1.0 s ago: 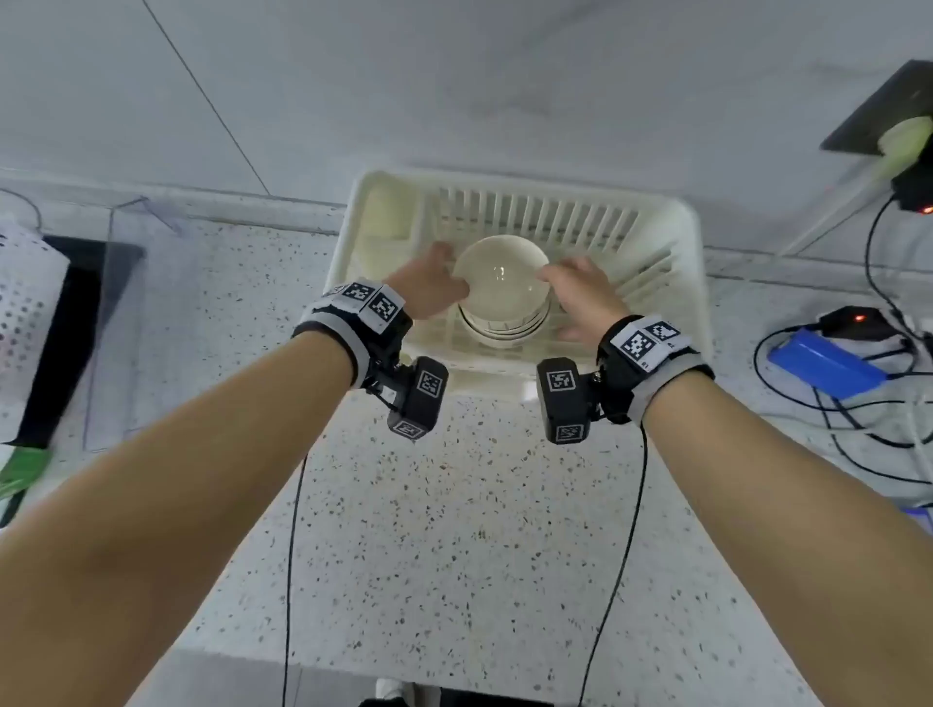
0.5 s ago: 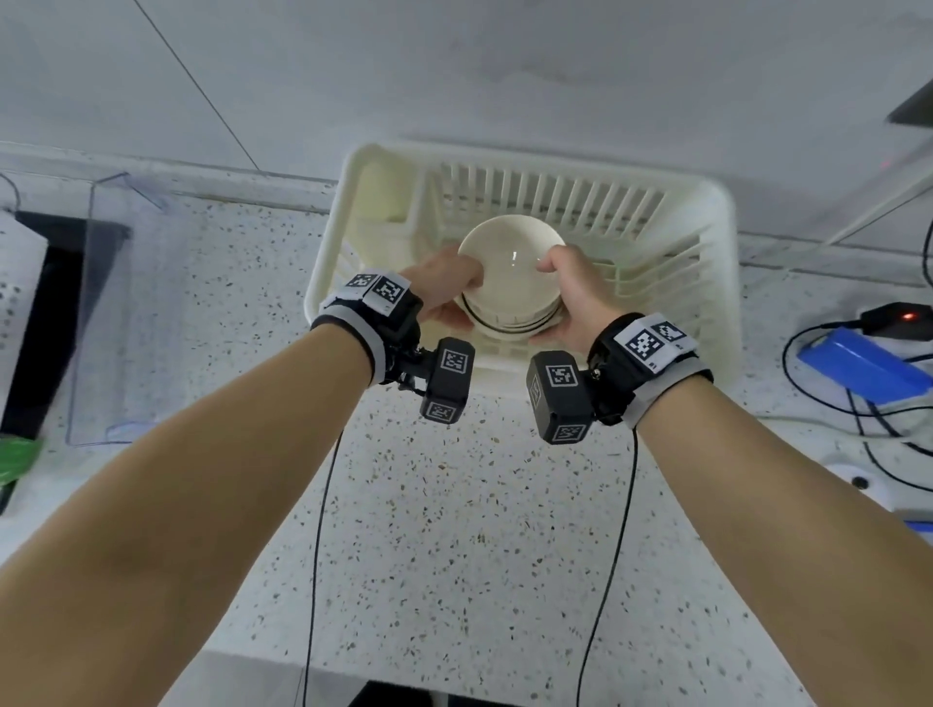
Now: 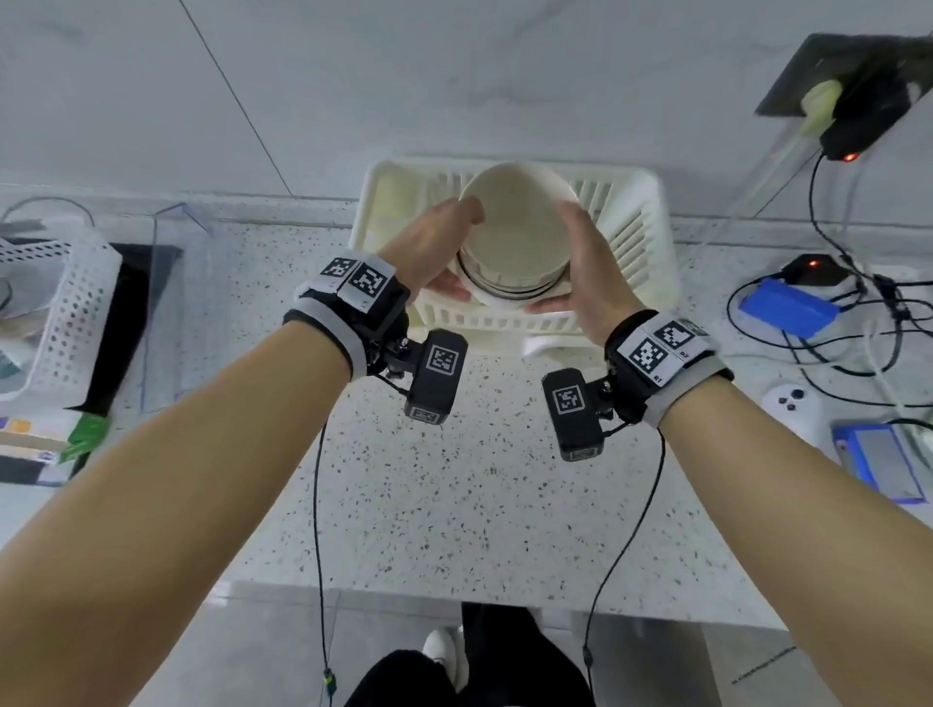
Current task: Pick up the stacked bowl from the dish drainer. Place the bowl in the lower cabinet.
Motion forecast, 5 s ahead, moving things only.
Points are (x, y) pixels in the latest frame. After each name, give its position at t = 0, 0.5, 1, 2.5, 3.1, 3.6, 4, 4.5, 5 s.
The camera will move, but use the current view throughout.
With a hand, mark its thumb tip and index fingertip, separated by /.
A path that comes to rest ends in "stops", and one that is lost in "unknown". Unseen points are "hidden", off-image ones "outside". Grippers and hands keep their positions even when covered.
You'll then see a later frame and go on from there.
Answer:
stack of white bowls: (516, 235) (525, 551) outside (520, 514) (517, 521) (515, 517) stops
left hand: (482, 216)/(481, 219) (475, 528)/(489, 511) outside (503, 500)/(500, 491) (502, 516)/(500, 494) (521, 533)/(509, 485) (513, 526)/(506, 482) stops
right hand: (560, 204)/(538, 214) (578, 532)/(559, 510) outside (539, 496)/(537, 483) (538, 511)/(552, 482) (506, 530)/(536, 480) (506, 522)/(540, 476) stops

